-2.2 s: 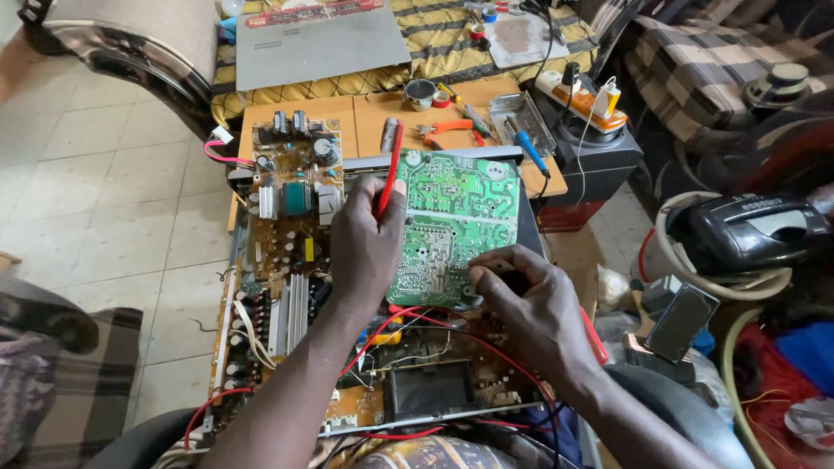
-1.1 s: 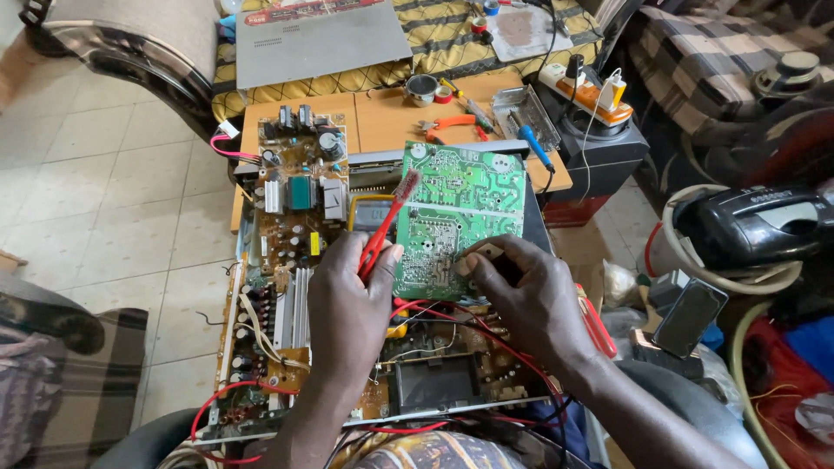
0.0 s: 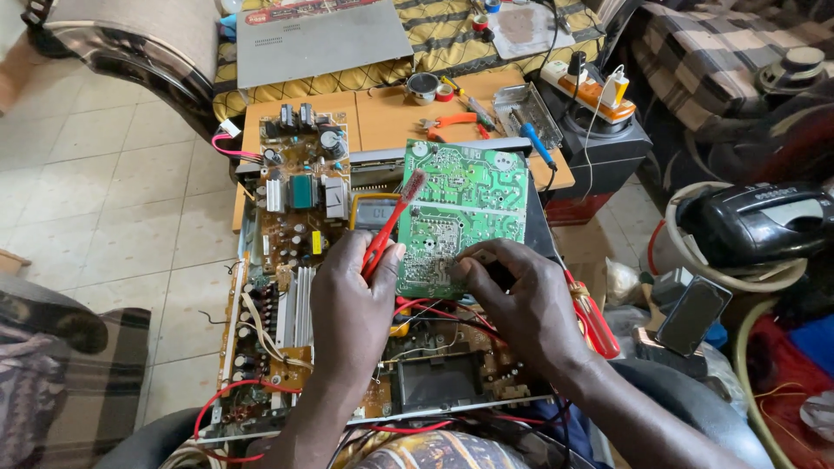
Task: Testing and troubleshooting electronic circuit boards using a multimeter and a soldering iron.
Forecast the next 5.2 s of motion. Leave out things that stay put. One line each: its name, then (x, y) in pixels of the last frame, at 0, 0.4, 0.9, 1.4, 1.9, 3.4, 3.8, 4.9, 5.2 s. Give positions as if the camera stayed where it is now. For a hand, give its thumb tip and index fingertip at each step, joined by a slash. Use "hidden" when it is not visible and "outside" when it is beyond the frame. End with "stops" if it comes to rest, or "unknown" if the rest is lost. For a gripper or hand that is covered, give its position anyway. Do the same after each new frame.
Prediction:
left hand: (397, 247)/(386, 251) (398, 248)/(387, 252) (395, 248)/(388, 251) (395, 248)/(387, 249) (394, 250)/(386, 249) (398, 252)/(386, 261) (399, 252)/(388, 270) (397, 258)/(390, 251) (399, 258)/(390, 252)
right hand: (460, 260)/(457, 253) (460, 265)/(462, 255) (451, 278)/(452, 268) (457, 284)/(461, 272) (460, 284)/(465, 273) (451, 291)/(470, 309) (450, 290)/(468, 308) (453, 289)/(461, 298) (451, 288)/(459, 299)

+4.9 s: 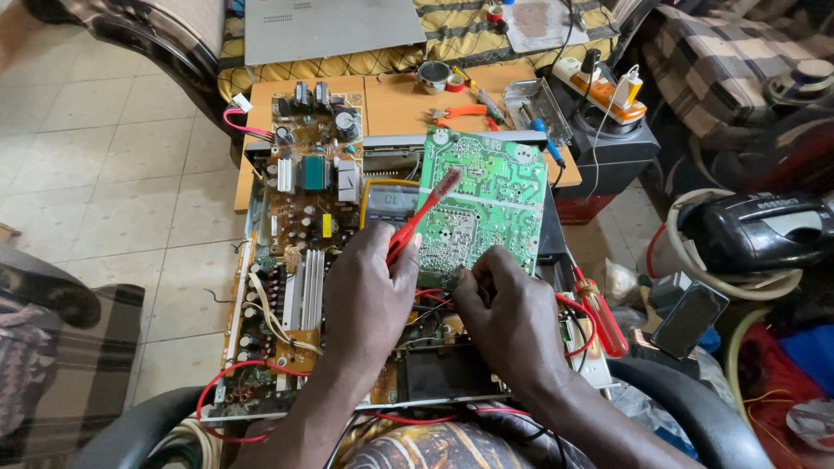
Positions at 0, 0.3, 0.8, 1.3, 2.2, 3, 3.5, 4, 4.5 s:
red toothbrush: (422, 214) (422, 214) (425, 224) (441, 269) (424, 244) (398, 234) (395, 232) (396, 232) (418, 242)
left hand: (411, 244)/(403, 238) (413, 245)/(403, 239) (391, 265)/(399, 217) (404, 296)/(423, 257) (395, 275)/(399, 239) (378, 258)/(370, 234) (376, 257)/(369, 234) (376, 259)/(369, 236) (394, 271)/(392, 238)
right hand: (466, 279)/(473, 288) (464, 278)/(471, 289) (528, 231)/(536, 255) (504, 247)/(497, 250) (493, 246)/(494, 252) (490, 239)/(482, 242) (485, 235)/(478, 239) (483, 238)/(474, 242) (498, 239)/(490, 245)

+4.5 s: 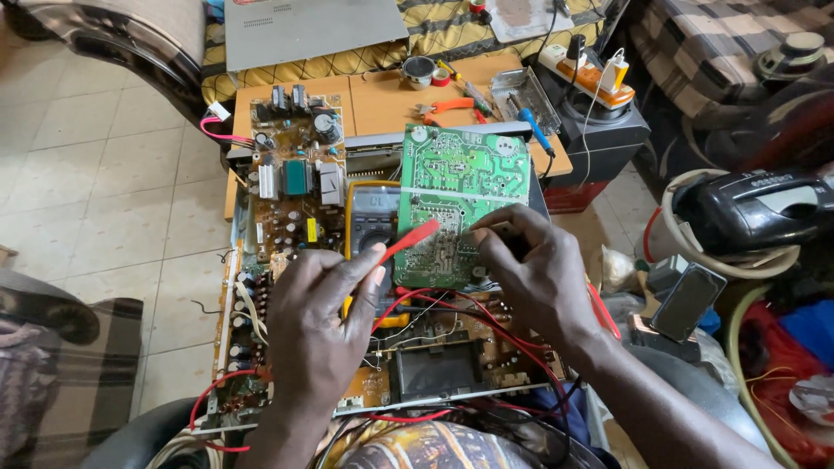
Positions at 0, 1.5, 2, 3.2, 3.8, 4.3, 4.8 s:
red toothbrush: (400, 245) (404, 247) (409, 255) (440, 292) (432, 271) (393, 237) (390, 236)
left hand: (378, 275)/(374, 242) (379, 274)/(373, 251) (386, 278)/(380, 256) (403, 313)/(417, 282) (391, 299)/(400, 261) (359, 270)/(361, 237) (361, 270)/(361, 238)

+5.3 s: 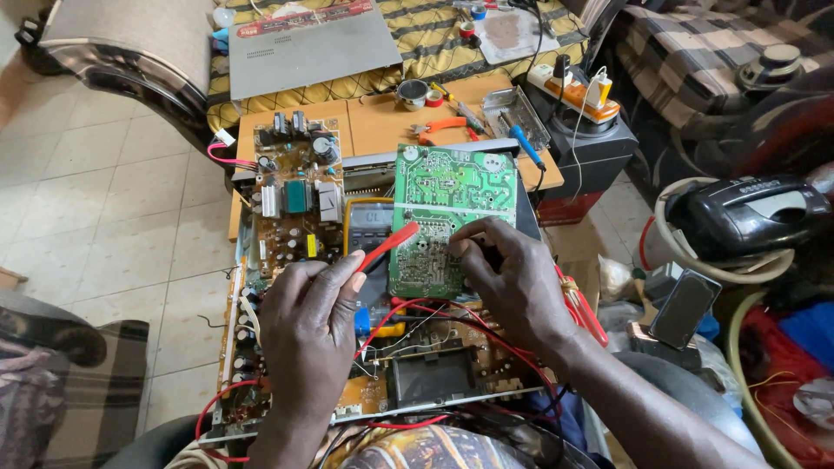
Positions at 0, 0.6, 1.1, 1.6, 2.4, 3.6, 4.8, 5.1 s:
red toothbrush: (384, 248) (385, 249) (388, 249) (431, 272) (397, 260) (414, 290) (308, 238) (340, 231)
small metal blade: hidden hidden hidden (492, 229) (493, 230) (497, 227) (359, 243) (371, 241)
left hand: (357, 280)/(355, 251) (360, 280)/(358, 251) (362, 281)/(360, 253) (380, 307)/(409, 273) (373, 288)/(367, 256) (397, 304)/(393, 289) (339, 258)/(339, 262) (359, 248)/(333, 268)
right hand: (461, 246)/(452, 253) (462, 247)/(453, 256) (458, 249)/(452, 254) (488, 232)/(472, 232) (493, 229)/(478, 230) (502, 228)/(483, 224) (450, 284)/(456, 219) (455, 275)/(463, 214)

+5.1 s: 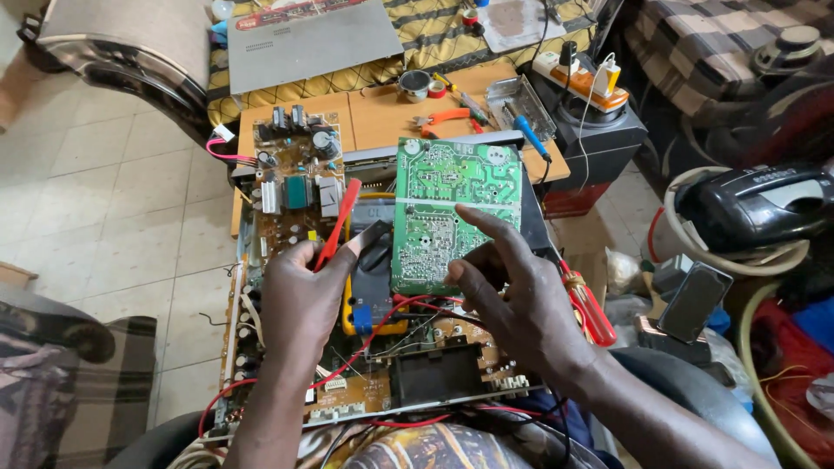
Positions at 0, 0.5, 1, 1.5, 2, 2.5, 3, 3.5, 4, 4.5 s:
red toothbrush: (338, 227) (367, 213) (371, 231) (359, 254) stops
red multimeter probe: hidden (530, 288) (530, 288) (527, 285) (549, 290) (555, 271) (562, 244) (575, 201) (525, 210) (477, 228)
black multimeter probe: hidden hidden hidden hidden (491, 291) (440, 296) (377, 303) (273, 339) (287, 284) (301, 286)
left hand: (357, 243)/(331, 264) (350, 249)/(340, 209) (355, 248)/(343, 221) (316, 271)/(315, 253) (323, 277)/(323, 255) (485, 389)/(439, 268) (393, 301)/(414, 279) (295, 296)/(270, 233) (328, 249)/(319, 196) (335, 243)/(333, 222)
right hand: (455, 272)/(463, 208) (520, 214)/(526, 182) (560, 192)/(559, 200) (546, 303)/(539, 288) (599, 316)/(614, 327) unknown

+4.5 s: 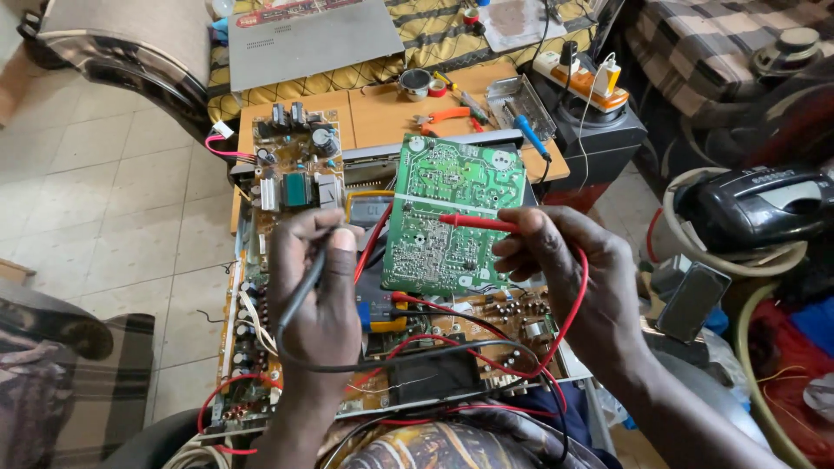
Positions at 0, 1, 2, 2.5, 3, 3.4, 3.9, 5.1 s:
red multimeter probe: (485, 223) (505, 249) stops
black multimeter probe: (308, 280) (418, 274) (417, 277) (419, 279) stops
left hand: (342, 238)/(339, 218) (438, 261)/(429, 246) (437, 261)/(433, 250) stops
right hand: (528, 218)/(505, 215) (494, 245)/(489, 242) (490, 247)/(480, 237) stops

